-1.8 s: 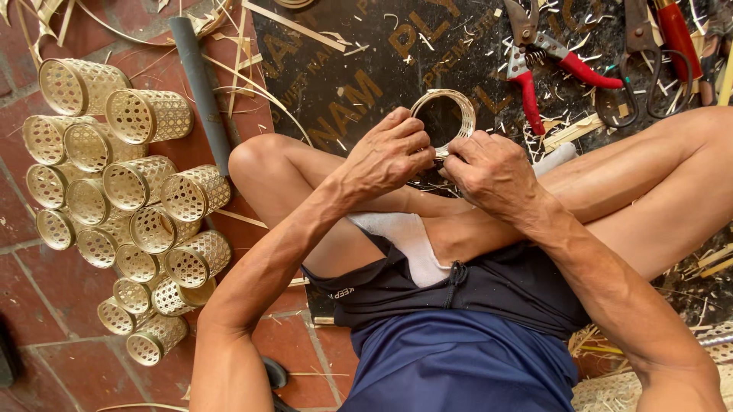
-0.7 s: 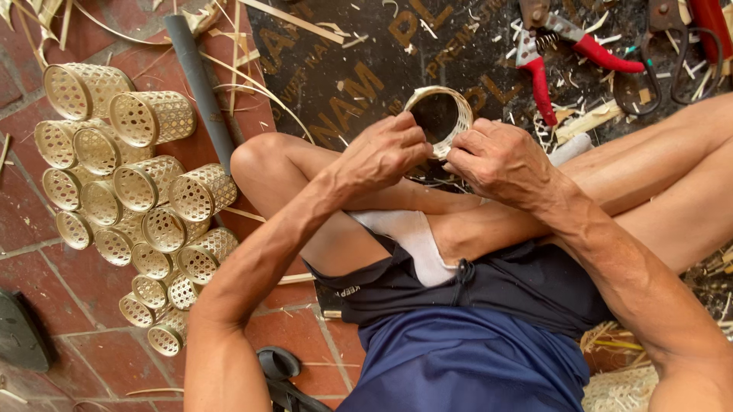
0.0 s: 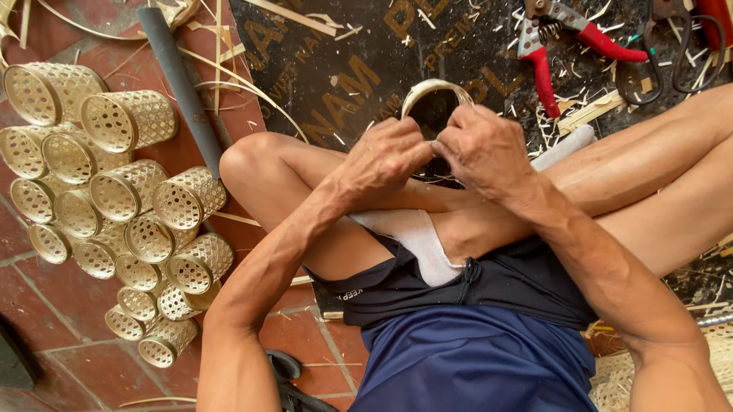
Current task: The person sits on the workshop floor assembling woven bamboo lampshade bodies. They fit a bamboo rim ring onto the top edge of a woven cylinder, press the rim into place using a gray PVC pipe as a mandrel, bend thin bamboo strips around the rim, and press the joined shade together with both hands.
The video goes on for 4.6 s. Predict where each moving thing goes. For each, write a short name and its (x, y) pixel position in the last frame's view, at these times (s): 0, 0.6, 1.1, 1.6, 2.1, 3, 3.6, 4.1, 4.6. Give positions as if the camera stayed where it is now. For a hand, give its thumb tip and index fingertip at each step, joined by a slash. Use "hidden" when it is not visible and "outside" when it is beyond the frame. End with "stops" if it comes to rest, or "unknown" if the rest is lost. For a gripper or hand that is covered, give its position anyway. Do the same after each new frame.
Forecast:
woven bamboo cylinder shade: (438, 116) (432, 121) (434, 117) (435, 109) (436, 104) (441, 136) (457, 238) (452, 239) (453, 264)
curved bamboo rim strip: (436, 82) (407, 101) (403, 103) (426, 76) (430, 71) (431, 98) (463, 244) (456, 241) (444, 217)
left hand: (421, 160)/(416, 160) (421, 156)/(441, 139) (418, 156)/(438, 139) (425, 152)/(442, 134) (426, 150)/(448, 128) (421, 191)/(429, 167) (424, 333)/(430, 299) (424, 329)/(432, 290) (435, 319)/(444, 302)
right hand: (435, 149)/(445, 146) (416, 106)/(421, 82) (422, 100)/(428, 94) (459, 79)/(473, 88) (469, 129)/(458, 122) (471, 178)/(462, 165) (505, 298)/(499, 288) (514, 311)/(491, 291) (494, 312)/(484, 289)

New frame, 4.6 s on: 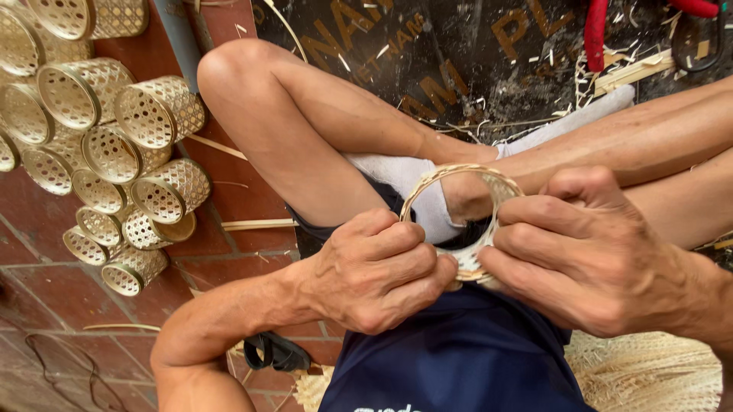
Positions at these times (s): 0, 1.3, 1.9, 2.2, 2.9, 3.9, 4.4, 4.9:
woven bamboo cylinder shade: (463, 222) (450, 157) (434, 169) (432, 157) (424, 145) (492, 33) stops
curved bamboo rim strip: (460, 168) (441, 107) (422, 120) (435, 109) (431, 101) (491, 86) (612, 93) (689, 107)
left hand: (432, 279)/(446, 262) (477, 234)/(463, 208) (416, 172)/(420, 137) (390, 149)/(399, 113) (399, 130)/(398, 114) (434, 44)/(429, 11) (443, 41)/(434, 14) (455, 31)/(451, 20)
right hand: (499, 278)/(493, 252) (494, 149)/(503, 147) (451, 138)/(482, 142) (440, 146)/(462, 119) (448, 114)/(460, 119) (601, 27)/(583, 29) outside outside

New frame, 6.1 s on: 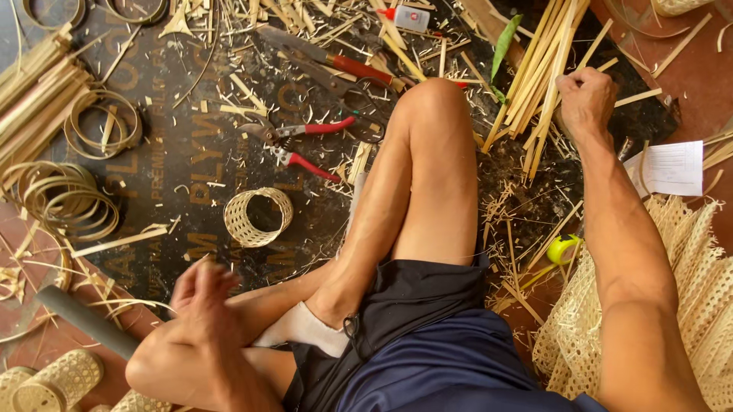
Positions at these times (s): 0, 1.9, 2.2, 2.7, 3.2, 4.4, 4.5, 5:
gray PVC pipe: (89, 323) (80, 300) (44, 366) (186, 288) (172, 308) (267, 209) (289, 181) (273, 205)
flat bamboo strip: hidden (489, 58) (466, 102) (478, 93) (454, 80) hidden hidden hidden
flat bamboo strip: hidden hidden hidden hidden hidden (446, 155) (404, 182) (380, 233)
left hand: (205, 267)/(206, 262) (124, 307)/(101, 314) (87, 369)/(67, 375) (206, 303)/(198, 288) (178, 324)/(191, 306) (299, 248)/(290, 221) (309, 245)/(300, 212) (274, 245)/(308, 242)
right hand: (568, 75)/(565, 75) (509, 45)/(506, 34) (477, 89)/(467, 65) (472, 87)/(469, 86) (514, 60)/(514, 75) (459, 149)/(464, 153) (416, 181)/(422, 183) (473, 236)/(448, 216)

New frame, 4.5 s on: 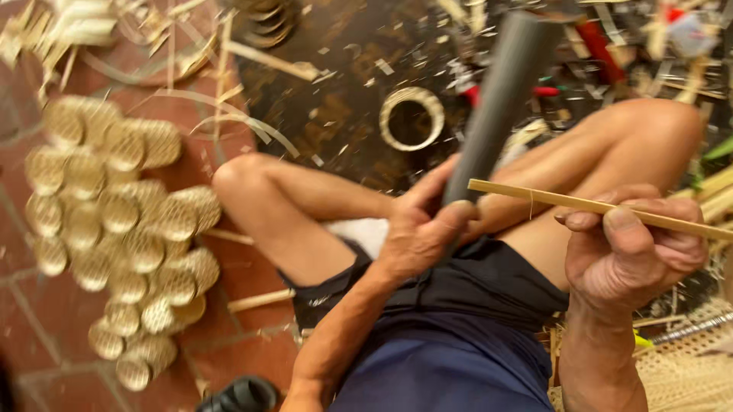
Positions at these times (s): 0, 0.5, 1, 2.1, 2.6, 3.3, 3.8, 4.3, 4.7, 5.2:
gray PVC pipe: (490, 128) (439, 140) (545, 342) (479, 181) (467, 162) (441, 222) (282, 243) (232, 226) (239, 222) (239, 222)
flat bamboo strip: (607, 208) (541, 237) (485, 193) (422, 203) (431, 205) (425, 251) (399, 238) (487, 171) (439, 179) (522, 177)
left hand: (456, 199)/(461, 162) (416, 175)/(442, 194) (446, 312)/(466, 293) (430, 235)/(430, 193) (413, 226)/(422, 186) (399, 244)/(426, 235) (265, 263)/(290, 239) (238, 217)/(235, 218) (329, 227)/(333, 208) (364, 152)/(358, 138)
right hand: (625, 217)/(628, 223) (657, 311)/(632, 273) (509, 151)/(478, 158) (605, 142)/(571, 142) (465, 215)/(472, 194) (459, 235)/(443, 193) (395, 203)/(392, 189) (484, 158)/(502, 133) (443, 173)/(466, 140) (567, 150)/(604, 122)

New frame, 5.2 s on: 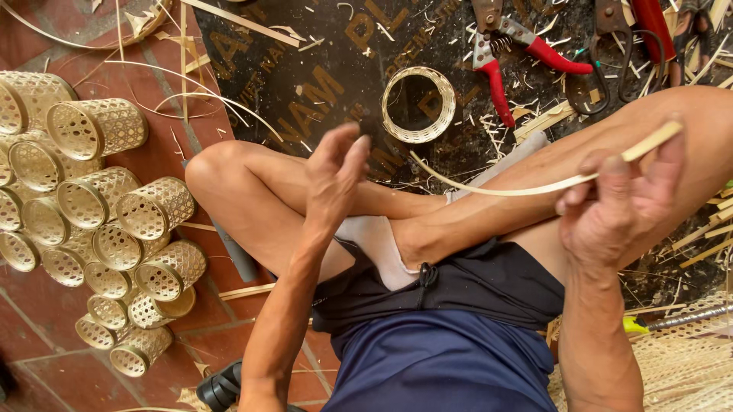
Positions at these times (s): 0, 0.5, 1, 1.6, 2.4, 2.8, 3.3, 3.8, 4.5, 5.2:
woven bamboo cylinder shade: (418, 104) (422, 122) (413, 122) (413, 122) (424, 143) (395, 122) stops
flat bamboo strip: (555, 185) (596, 203) (507, 188) (522, 203) (526, 217) (513, 161) (461, 215) (406, 151) stops
left hand: (370, 148)/(363, 129) (422, 88)/(418, 84) (365, 206)/(370, 182) (389, 115)/(379, 88) (376, 150)/(371, 135) (362, 131)/(356, 105) (345, 256)/(359, 250) (390, 169)/(391, 156) (394, 165)/(396, 148) (390, 155)/(391, 153)
right hand: (617, 162)/(664, 126) (669, 174)/(642, 176) (577, 154)/(613, 115) (601, 128)/(587, 115) (599, 136)/(586, 122) (611, 115)/(611, 95) (548, 164)/(522, 158) (428, 165)/(435, 151) (423, 172)/(423, 154) (422, 170)/(426, 159)

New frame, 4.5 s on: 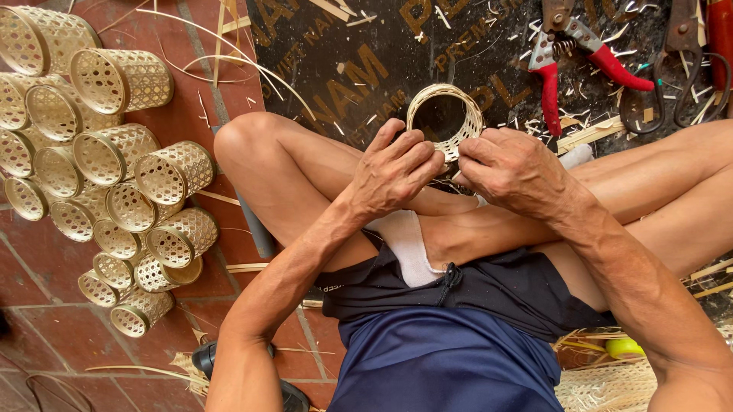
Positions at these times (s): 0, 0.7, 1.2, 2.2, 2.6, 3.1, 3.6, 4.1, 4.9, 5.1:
woven bamboo cylinder shade: (444, 121) (444, 120) (443, 118) (443, 116) (441, 115) (441, 116) (438, 121) (432, 122) (430, 126) (428, 128)
left hand: (435, 169)/(440, 152) (430, 157)/(431, 155) (429, 157)/(433, 147) (432, 161)/(434, 142) (428, 154)/(430, 141) (423, 164)/(426, 145) (423, 171)/(435, 149) (426, 161)/(425, 150) (422, 175)/(426, 158) (419, 177)/(426, 155)
right hand: (462, 179)/(466, 162) (462, 177)/(469, 167) (460, 174)/(467, 161) (462, 173)/(469, 158) (459, 171)/(469, 156) (459, 169)/(470, 155) (454, 166)/(469, 158) (450, 165)/(454, 153) stops

